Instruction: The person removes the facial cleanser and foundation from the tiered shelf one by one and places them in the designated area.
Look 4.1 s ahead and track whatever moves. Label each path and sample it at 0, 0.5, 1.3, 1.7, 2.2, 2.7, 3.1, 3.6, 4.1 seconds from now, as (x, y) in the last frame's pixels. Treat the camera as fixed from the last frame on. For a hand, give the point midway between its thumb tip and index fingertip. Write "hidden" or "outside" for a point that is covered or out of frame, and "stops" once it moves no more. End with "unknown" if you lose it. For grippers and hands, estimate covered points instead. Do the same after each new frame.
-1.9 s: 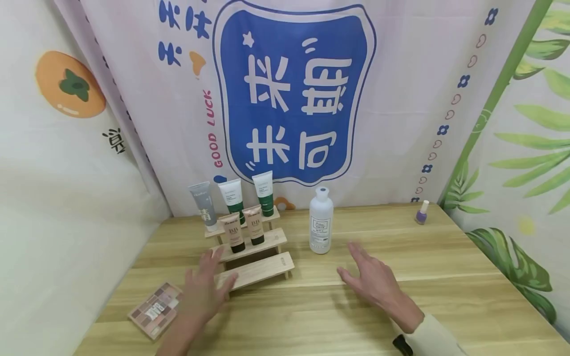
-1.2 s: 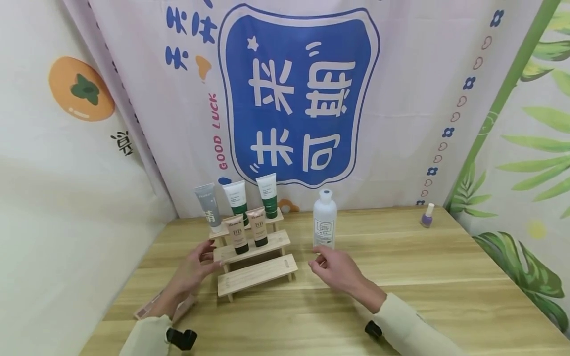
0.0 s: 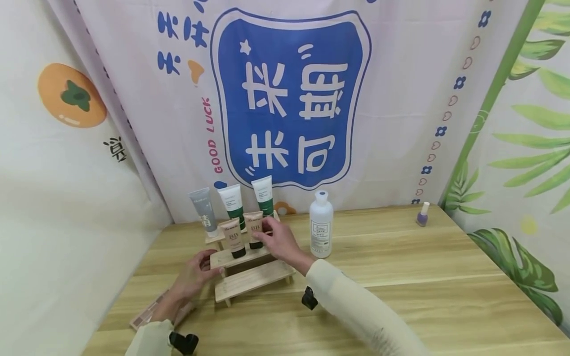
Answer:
beige BB cream tube: (255, 229) (260, 257) (247, 328) (244, 333) stops
beige BB cream tube: (233, 237) (233, 237) (233, 237) (233, 237) (233, 237) (233, 237) (234, 237) (234, 238) (252, 243)
right hand: (247, 228) (253, 251) (241, 320) (238, 324) (236, 321) (243, 258) (230, 238) (226, 239) (242, 245)

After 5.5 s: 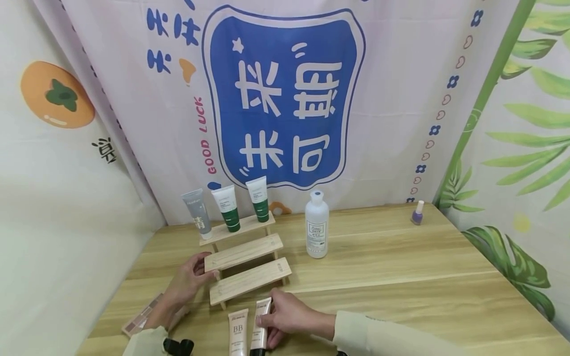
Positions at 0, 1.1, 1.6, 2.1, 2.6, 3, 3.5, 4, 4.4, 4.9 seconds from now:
white and green cleanser tube: (259, 199) (259, 199) (259, 199) (259, 201) (266, 259) (288, 323) stops
right hand: (253, 317) (260, 287) (262, 193) (250, 198) (260, 244) (276, 307) (278, 313) (276, 310) (279, 301) (272, 258)

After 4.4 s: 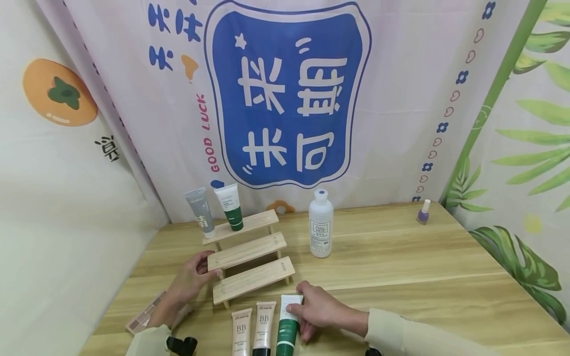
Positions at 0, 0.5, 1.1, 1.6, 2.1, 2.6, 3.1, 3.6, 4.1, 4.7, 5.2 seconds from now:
white and green cleanser tube: (231, 207) (231, 207) (231, 207) (230, 208) (235, 207) (269, 241) (311, 299) (319, 321) (317, 325) (314, 325) (312, 323)
right hand: (282, 300) (275, 258) (248, 212) (223, 199) (221, 204) (253, 238) (297, 278) (304, 304) stops

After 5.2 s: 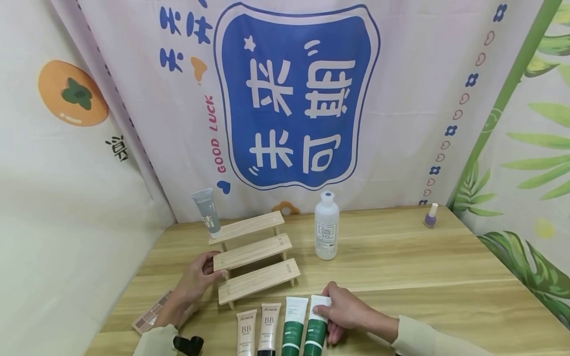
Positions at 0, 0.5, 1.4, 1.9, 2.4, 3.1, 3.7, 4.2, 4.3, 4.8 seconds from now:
grey-blue cleanser tube: (208, 212) (208, 212) (208, 212) (209, 212) (215, 211) (269, 246) (323, 293) (346, 323) stops
right hand: (308, 305) (309, 277) (207, 209) (199, 214) (209, 209) (262, 227) (314, 271) (334, 298) stops

